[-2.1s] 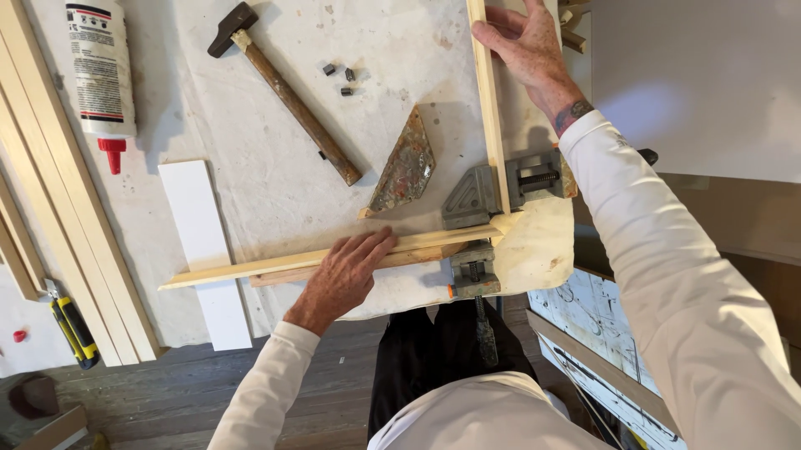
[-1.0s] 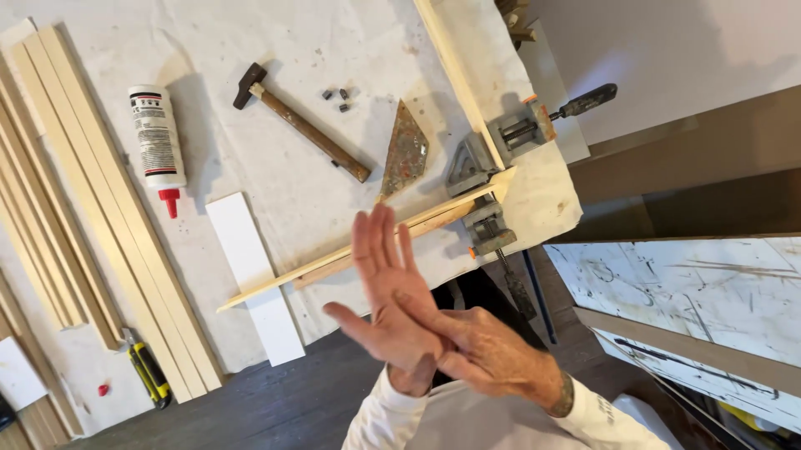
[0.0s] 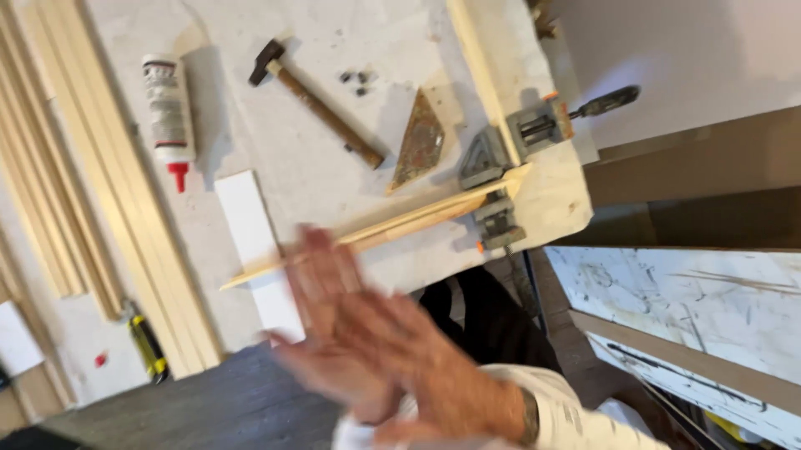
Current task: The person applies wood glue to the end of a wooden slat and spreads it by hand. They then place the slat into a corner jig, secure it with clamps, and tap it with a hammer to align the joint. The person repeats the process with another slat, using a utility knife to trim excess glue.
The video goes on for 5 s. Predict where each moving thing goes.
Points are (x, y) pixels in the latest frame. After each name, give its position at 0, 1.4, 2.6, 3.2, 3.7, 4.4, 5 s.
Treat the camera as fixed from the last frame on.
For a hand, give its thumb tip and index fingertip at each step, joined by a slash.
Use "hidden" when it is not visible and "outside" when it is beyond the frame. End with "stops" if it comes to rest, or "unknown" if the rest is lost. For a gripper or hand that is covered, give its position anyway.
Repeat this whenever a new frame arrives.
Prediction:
paint-stained triangular plate: (421, 141) (482, 149) stops
long pale mitered slat: (376, 226) (376, 226) (388, 222) (396, 211) (395, 204) (392, 206) (387, 208)
short wooden spacer block: (400, 228) (400, 228) (423, 221) (464, 199) stops
black clamp screw handle: (526, 297) (526, 297) (522, 284) (517, 298) (510, 303) stops
left hand: (266, 336)/(290, 258) (467, 159)/(458, 132) (418, 230)/(423, 216) (462, 209)/(478, 201) (473, 201)/(483, 197) (480, 202)/(482, 200) (481, 202)/(482, 201)
right hand: (375, 437)/(342, 331) (564, 251)/(549, 266) (507, 279)/(528, 246) (504, 304)/(518, 281) (504, 311)/(520, 292) (507, 303)/(511, 293) (499, 310)/(511, 297)

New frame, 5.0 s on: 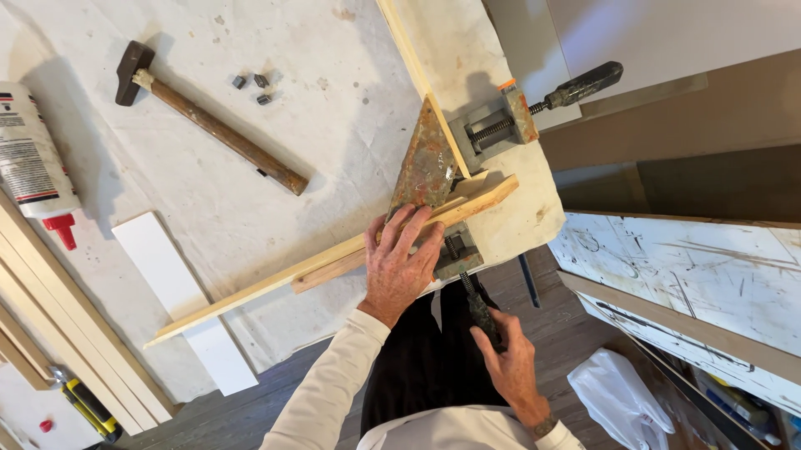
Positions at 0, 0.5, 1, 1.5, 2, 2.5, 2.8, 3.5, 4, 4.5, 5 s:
long pale mitered slat: (318, 261) (320, 261) (318, 262) (312, 265) (303, 267) (309, 267) stops
long pale mitered slat: (405, 50) (405, 50) (405, 50) (405, 50) (405, 50) (400, 27) (407, 35) (413, 24) (399, 11) stops
black clamp screw handle: (484, 321) (483, 317) (484, 317) (481, 299) (487, 319) stops
left hand: (438, 230)/(439, 229) (439, 230)/(440, 227) (441, 232)/(442, 229) (439, 232)/(442, 224) (444, 232)/(442, 221) (449, 224)/(443, 191) (448, 231)/(450, 186) (466, 227)/(456, 136) stops
right hand: (476, 332)/(490, 312) (491, 308)/(486, 341) (494, 307)/(471, 325) (453, 296)/(479, 324) (536, 270)/(503, 256) (390, 15)/(384, 6) (400, 36)/(397, 19) (401, 33)/(399, 8) (586, 109)/(583, 77) (585, 113)/(578, 71) (567, 73)/(595, 115)

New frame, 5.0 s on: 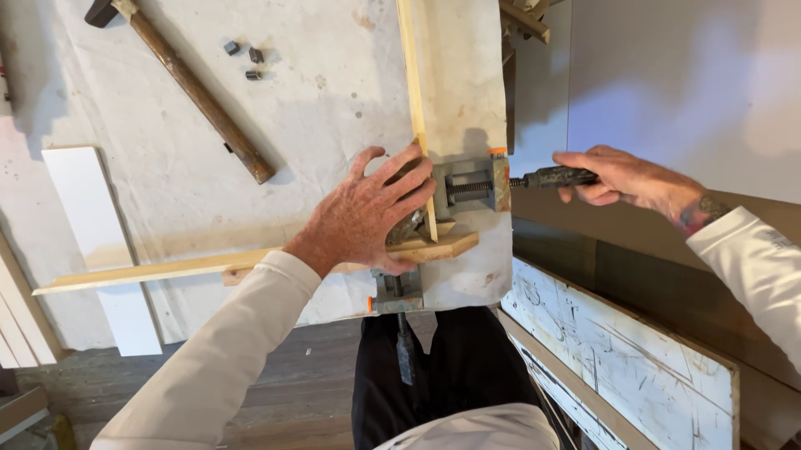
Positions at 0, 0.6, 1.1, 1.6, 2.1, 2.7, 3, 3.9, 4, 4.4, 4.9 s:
long pale mitered slat: (245, 259) (245, 259) (245, 259) (245, 259) (245, 259) (245, 259) (245, 259) (273, 257) (273, 257) (272, 265) (279, 260)
short wooden spacer block: (353, 264) (353, 264) (353, 264) (353, 264) (353, 264) (353, 264) (353, 264) (370, 257) stops
black clamp screw handle: (405, 357) (405, 357) (405, 357) (405, 357) (405, 357) (405, 357) (405, 357) (408, 343) (408, 342) (421, 343) (422, 361)
black clamp screw handle: (561, 177) (560, 181) (559, 182) (557, 180) (541, 181) (538, 187) (561, 191) stops
left hand: (409, 268)/(428, 182) (407, 271)/(424, 185) (406, 271)/(423, 187) (410, 268)/(429, 190) (407, 266)/(426, 191) (407, 269)/(432, 189) (404, 282)/(404, 175) (375, 274)/(358, 233) (375, 274)/(356, 237) (371, 274)/(350, 240) (369, 270)/(353, 244)
right hand: (554, 155)/(566, 203) (558, 158)/(551, 198) (568, 196)/(556, 167) (549, 201)/(547, 170) (532, 185)/(559, 185) (546, 197)/(560, 192) (494, 321)/(480, 314) (403, 323)/(395, 359) (403, 326)/(395, 361) (414, 338)/(421, 328) (387, 339)/(451, 320)

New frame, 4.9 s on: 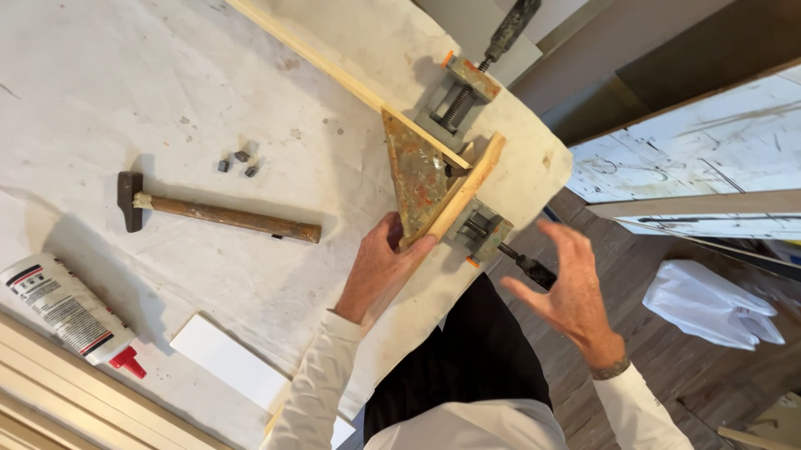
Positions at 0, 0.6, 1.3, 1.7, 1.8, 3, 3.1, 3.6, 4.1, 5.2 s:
paint-stained triangular plate: (416, 174) (416, 174) (416, 174) (416, 174) (416, 174) (416, 174) (416, 174) (413, 159) (416, 157) (409, 158)
long pale mitered slat: (373, 288) (385, 275) (377, 284) (374, 287) (375, 287) (392, 271) (416, 246) (413, 255) stops
short wooden spacer block: (436, 229) (429, 244) (434, 250) (435, 251) (436, 251) (431, 246) (431, 246) (435, 241) (438, 240) (441, 244)
left hand: (442, 235)/(415, 231) (389, 281)/(389, 258) (387, 284)/(383, 263) (384, 282)/(383, 261) (386, 281)/(384, 259) (391, 258)/(380, 233) (406, 238)/(402, 212) (459, 208)/(473, 170) (464, 206)/(473, 168) (452, 223)/(472, 172)
right hand: (505, 282)/(542, 223) (448, 246)/(481, 165) (452, 234)/(464, 192) (455, 234)/(461, 194) (456, 232)/(462, 189) (452, 236)/(463, 181) (452, 233)/(462, 179) (449, 242)/(465, 185) (451, 240)/(465, 187) (525, 292)/(547, 260)

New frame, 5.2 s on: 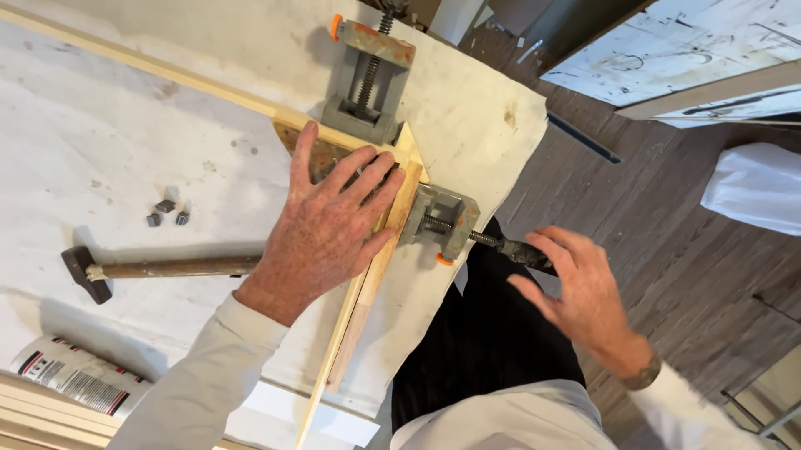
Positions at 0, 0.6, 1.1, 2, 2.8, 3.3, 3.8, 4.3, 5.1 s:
long pale mitered slat: (352, 294) (352, 290) (355, 288) (338, 301) (325, 316) (330, 317) (339, 302) (344, 295) (343, 296)
short wooden spacer block: (377, 271) (376, 268) (376, 270) (367, 276) (361, 280) (362, 281) (367, 271) stops
black clamp screw handle: (528, 255) (531, 256) (522, 255) (505, 251) (522, 260) stops
left hand: (396, 232)/(398, 171) (395, 230)/(399, 169) (395, 229)/(398, 172) (389, 217)/(396, 167) (382, 206)/(389, 166) (377, 220)/(364, 193) (388, 224)/(390, 160) (387, 229)/(390, 145) (389, 228)/(397, 140)
right hand: (511, 281)/(531, 238) (536, 239)/(512, 272) (524, 268)/(516, 241) (487, 259)/(523, 267) (486, 232)/(494, 208) (442, 175)/(382, 160) (428, 206)/(420, 109) (423, 214)/(439, 115) (438, 196)/(453, 115)

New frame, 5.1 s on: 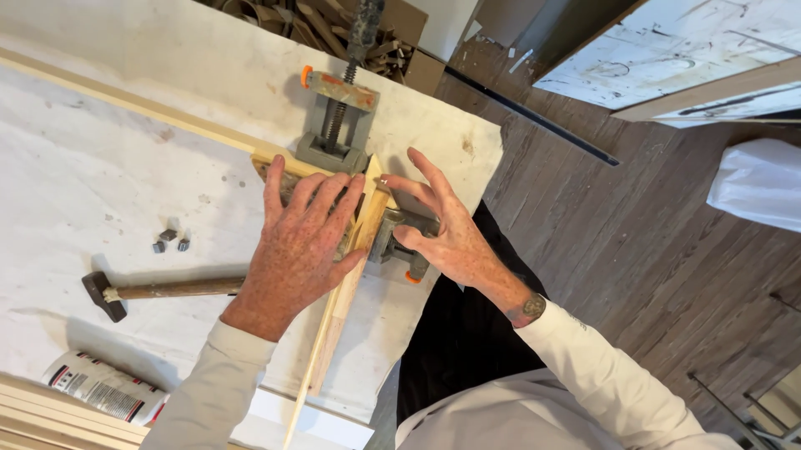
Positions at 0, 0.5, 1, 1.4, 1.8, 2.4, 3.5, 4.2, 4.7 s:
paint-stained triangular plate: (300, 198) (313, 214) stops
long pale mitered slat: (327, 312) (320, 339) stops
left hand: (361, 252)/(360, 176) (350, 253)/(323, 190) (359, 377)/(310, 278) outside unknown
right hand: (397, 225)/(411, 150) (514, 180)/(456, 182) (616, 205)/(549, 195) outside outside outside outside outside outside

